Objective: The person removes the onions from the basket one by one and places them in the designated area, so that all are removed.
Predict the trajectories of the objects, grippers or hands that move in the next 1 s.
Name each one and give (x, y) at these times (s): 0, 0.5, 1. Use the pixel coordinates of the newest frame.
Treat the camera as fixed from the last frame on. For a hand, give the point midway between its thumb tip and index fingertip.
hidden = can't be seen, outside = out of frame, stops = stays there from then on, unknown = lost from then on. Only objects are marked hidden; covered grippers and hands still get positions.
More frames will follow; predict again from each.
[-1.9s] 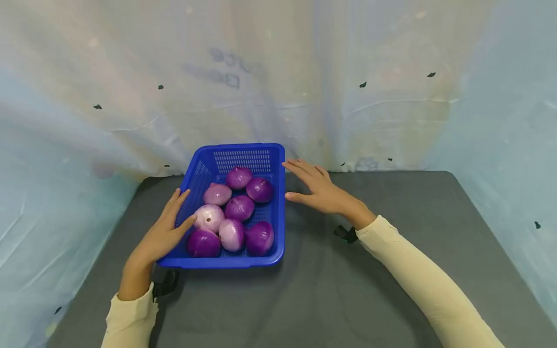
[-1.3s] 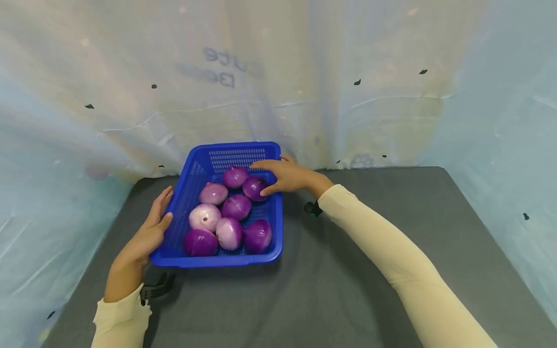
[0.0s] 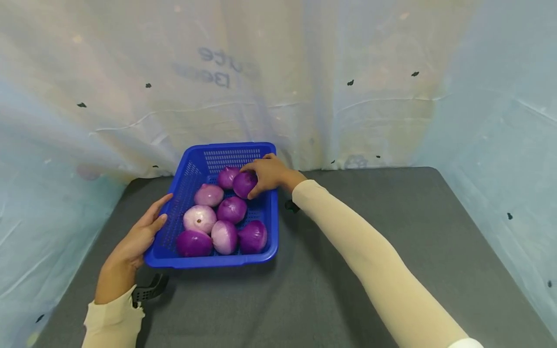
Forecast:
right hand: (239, 185) (237, 177) (244, 174)

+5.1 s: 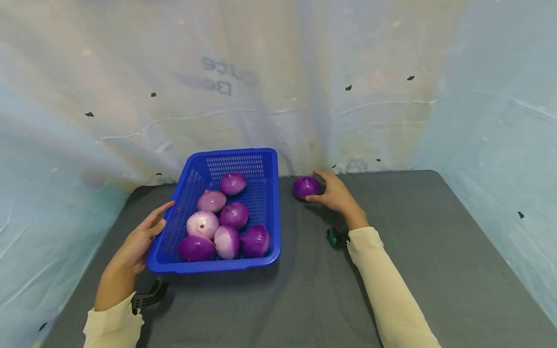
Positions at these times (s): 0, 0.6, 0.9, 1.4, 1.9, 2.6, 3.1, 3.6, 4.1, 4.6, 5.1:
dark purple onion: (255, 242) (255, 242) (255, 242) (255, 242) (255, 242) (253, 242) (253, 240) (251, 230) (252, 226) (256, 224) (264, 223)
right hand: (307, 185) (303, 180) (293, 181) (260, 206) (246, 229) (246, 244) (246, 243) (244, 230) (245, 226) (252, 225) (261, 224)

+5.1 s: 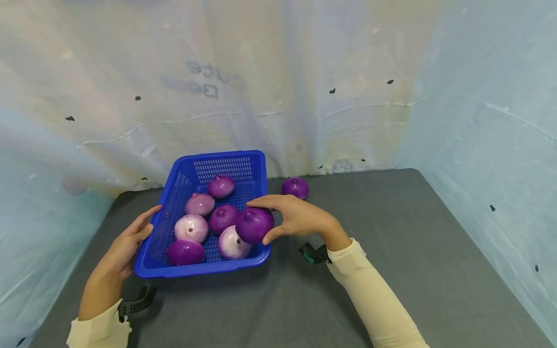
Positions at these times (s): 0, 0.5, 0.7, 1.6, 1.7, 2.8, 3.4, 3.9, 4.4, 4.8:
dark purple onion: (254, 224) (260, 217) (265, 213) (285, 196) (290, 193) (318, 181) (327, 182) (328, 186) stops
left hand: (149, 213) (150, 213) (149, 214) (149, 213) (149, 213) (151, 218) (150, 218) (149, 221) stops

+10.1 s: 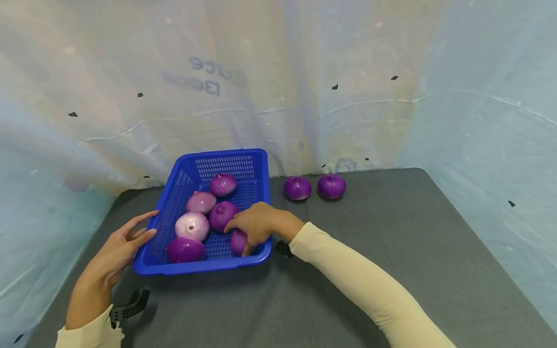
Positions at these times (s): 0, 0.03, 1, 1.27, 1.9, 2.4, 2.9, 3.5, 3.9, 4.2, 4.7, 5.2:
purple onion with pale underside: (243, 242) (243, 242) (230, 238) (230, 228) (249, 216) (266, 207) (291, 193) (317, 185) (328, 181) (335, 177) (350, 173) (362, 175)
right hand: (228, 247) (228, 246) (223, 238) (224, 229) (245, 215) (262, 206) (289, 193) (313, 183) (324, 179) (334, 175) (349, 173) (361, 174)

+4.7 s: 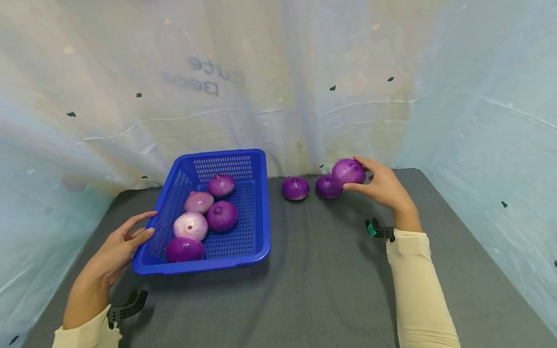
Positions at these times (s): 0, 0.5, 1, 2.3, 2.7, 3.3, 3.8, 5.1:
purple onion with pale underside: (348, 173) (360, 175) (362, 179) (363, 185) stops
right hand: (347, 172) (358, 173) (360, 175) (360, 182) stops

